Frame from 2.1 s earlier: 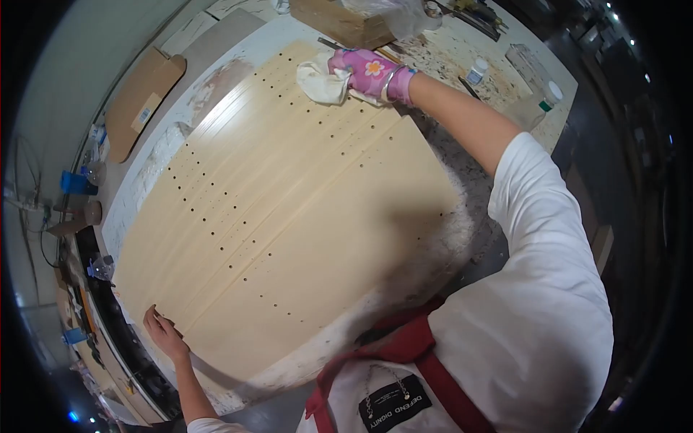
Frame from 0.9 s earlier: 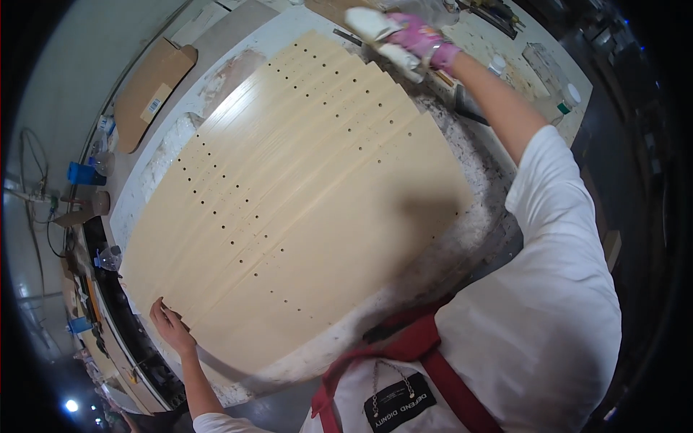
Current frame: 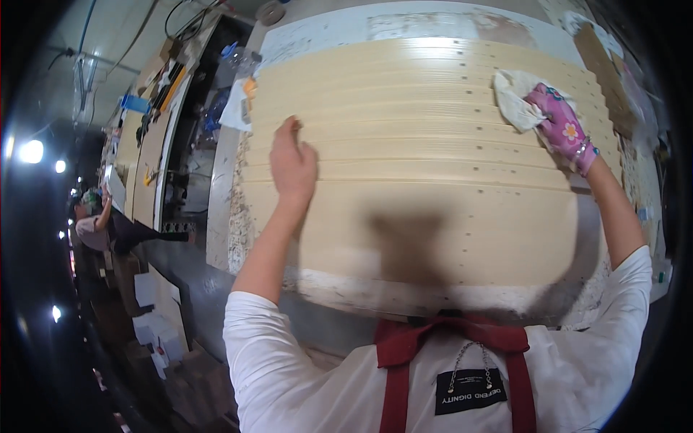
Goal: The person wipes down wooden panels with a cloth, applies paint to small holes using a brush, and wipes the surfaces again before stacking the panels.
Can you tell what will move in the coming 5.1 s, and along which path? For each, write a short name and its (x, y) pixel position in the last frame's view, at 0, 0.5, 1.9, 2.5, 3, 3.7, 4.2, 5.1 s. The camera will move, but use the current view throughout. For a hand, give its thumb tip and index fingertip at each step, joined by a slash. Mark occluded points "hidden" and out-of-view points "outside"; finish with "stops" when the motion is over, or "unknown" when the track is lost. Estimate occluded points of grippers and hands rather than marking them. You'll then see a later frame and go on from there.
white wiping cloth: (518, 100) (357, 97) (264, 111) (315, 84) (460, 64) (585, 88) (603, 86) (595, 85)
left hand: (305, 145)/(294, 121) (267, 169)/(252, 152) (269, 133)/(276, 120) (275, 123)/(271, 106) (266, 126)/(260, 111) (372, 100)/(365, 70) stops
right hand: (527, 117)/(525, 100) (363, 108)/(359, 100) (283, 123)/(273, 111) (336, 94)/(320, 83) (464, 76)/(464, 70) (586, 100)/(586, 88) (602, 95)/(600, 85) (600, 100)/(596, 87)

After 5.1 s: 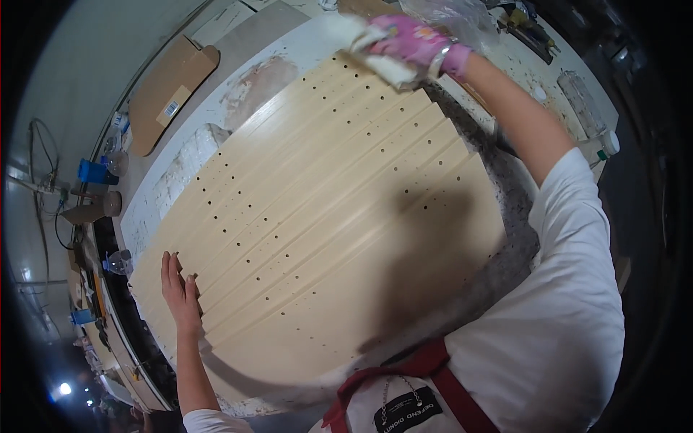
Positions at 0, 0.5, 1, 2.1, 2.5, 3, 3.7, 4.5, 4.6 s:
white wiping cloth: (368, 49) (403, 49) (373, 26) (223, 150) (255, 110) (285, 144) (342, 63) (350, 58) (300, 76)
left hand: (187, 275)/(173, 255) (189, 277)/(174, 256) (189, 278)/(174, 257) (194, 276)/(178, 256) (188, 277)/(176, 256) (250, 146)/(271, 130) (349, 71)/(349, 62) (345, 63)/(342, 55) (303, 69)/(298, 61)
right hand: (384, 59)/(374, 48) (395, 57)/(393, 44) (374, 39)/(372, 31) (216, 181)/(203, 171) (271, 128)/(259, 113) (312, 92)/(287, 105) (381, 98)/(389, 85) (379, 100)/(386, 86) (380, 98)/(384, 91)

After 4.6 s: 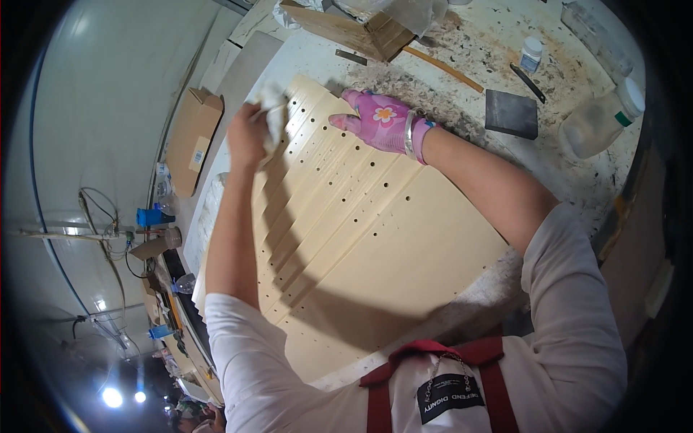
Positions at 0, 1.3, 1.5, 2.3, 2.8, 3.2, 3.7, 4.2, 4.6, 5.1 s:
white wiping cloth: (271, 117) (285, 74) (296, 69) (248, 114) (213, 273) (228, 227) (221, 244) (200, 305) (197, 285) (194, 282)
left hand: (270, 111)/(265, 104) (323, 75)/(320, 70) (286, 73)/(287, 65) (249, 325)/(230, 313) (263, 336)/(243, 324) (221, 325)/(220, 314) (220, 323)/(219, 310) stops
right hand: (334, 120)/(350, 104) (339, 116)/(358, 88) (342, 110)/(361, 86) (272, 114)/(254, 92) (214, 278)/(213, 272) (236, 229)/(231, 228) (231, 250)/(228, 246) (198, 309)/(198, 303) (188, 285)/(191, 282) (184, 279)/(185, 275)

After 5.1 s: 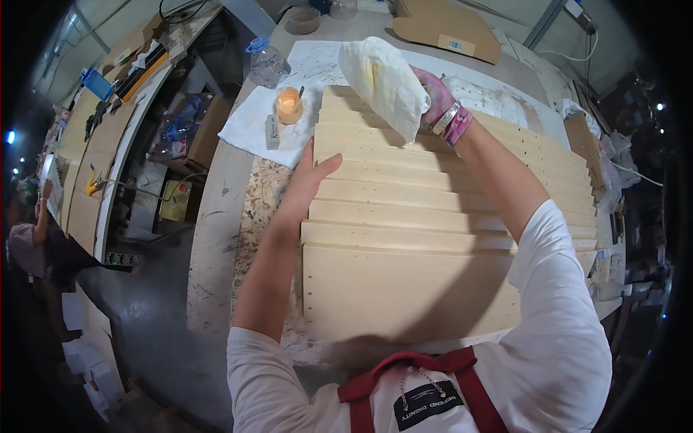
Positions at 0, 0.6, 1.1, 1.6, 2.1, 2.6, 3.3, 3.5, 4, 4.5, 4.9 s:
white wiping cloth: (384, 84) (334, 106) (326, 112) (328, 96) (337, 101) (341, 100) (392, 79) (390, 84) (347, 97) (367, 93) (369, 92)
left hand: (342, 156)/(329, 132) (342, 155)/(328, 132) (347, 155)/(330, 131) (346, 153)/(336, 129) (347, 154)/(331, 130) (348, 154)/(332, 131) (343, 157)/(327, 135) (343, 157)/(325, 130) (313, 123)/(289, 103) (341, 67)/(339, 63) (296, 89)/(294, 79)
right hand: (398, 69)/(381, 64) (323, 117)/(317, 100) (325, 113)/(319, 103) (321, 93)/(319, 82) (332, 94)/(334, 86) (330, 95)/(337, 83) (401, 61)/(384, 58) (394, 66)/(384, 65) (342, 80)/(343, 87) (357, 88)/(356, 86) (371, 82)/(361, 83)

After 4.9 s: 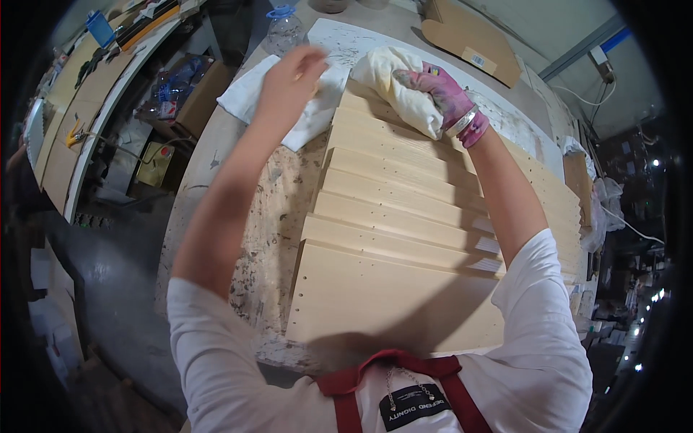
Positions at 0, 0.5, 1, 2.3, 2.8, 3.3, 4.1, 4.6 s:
white wiping cloth: (398, 87) (360, 88) (370, 86) (370, 86) (455, 97) (375, 87) (541, 157) (421, 92)
left hand: (325, 64)/(323, 54) (264, 183)/(267, 174) (263, 186)/(267, 175) (260, 186)/(264, 176) (260, 186)/(264, 176) (258, 186)/(266, 175) (254, 185)/(262, 173) (250, 184)/(257, 171)
right hand: (404, 77)/(392, 75) (356, 88)/(355, 79) (361, 78)/(365, 73) (359, 78)/(358, 77) (447, 99)/(447, 92) (371, 92)/(377, 82) (526, 162)/(528, 149) (412, 104)/(416, 85)

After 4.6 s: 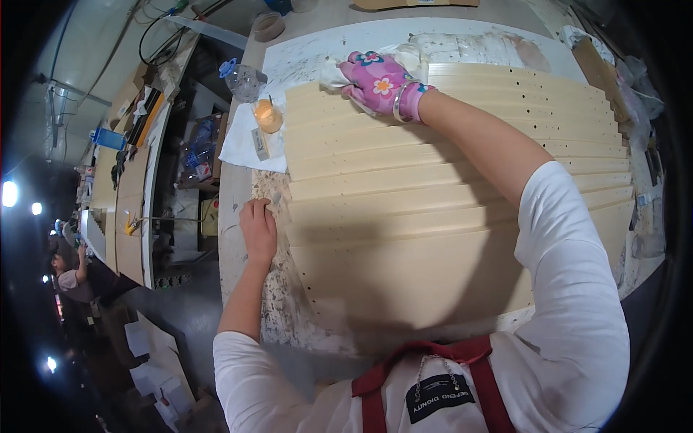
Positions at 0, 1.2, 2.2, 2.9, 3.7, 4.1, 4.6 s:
white wiping cloth: (352, 74) (613, 223) (497, 307) (554, 303) stops
small white paint bottle with blue label: hidden hidden (644, 202) (644, 202) (641, 163) (625, 227) (584, 250)
left hand: (266, 213)/(267, 201) (266, 181)/(295, 175) (494, 295)/(502, 266) (538, 297)/(548, 276) (585, 236)/(596, 212) (624, 243)/(630, 193) (597, 278)/(592, 239)
right hand: (353, 87)/(351, 68) (597, 232)/(610, 230) (512, 299)/(507, 283) (639, 207)/(651, 199) (643, 171)/(649, 166) (637, 237)/(638, 212) (619, 221)/(623, 211)

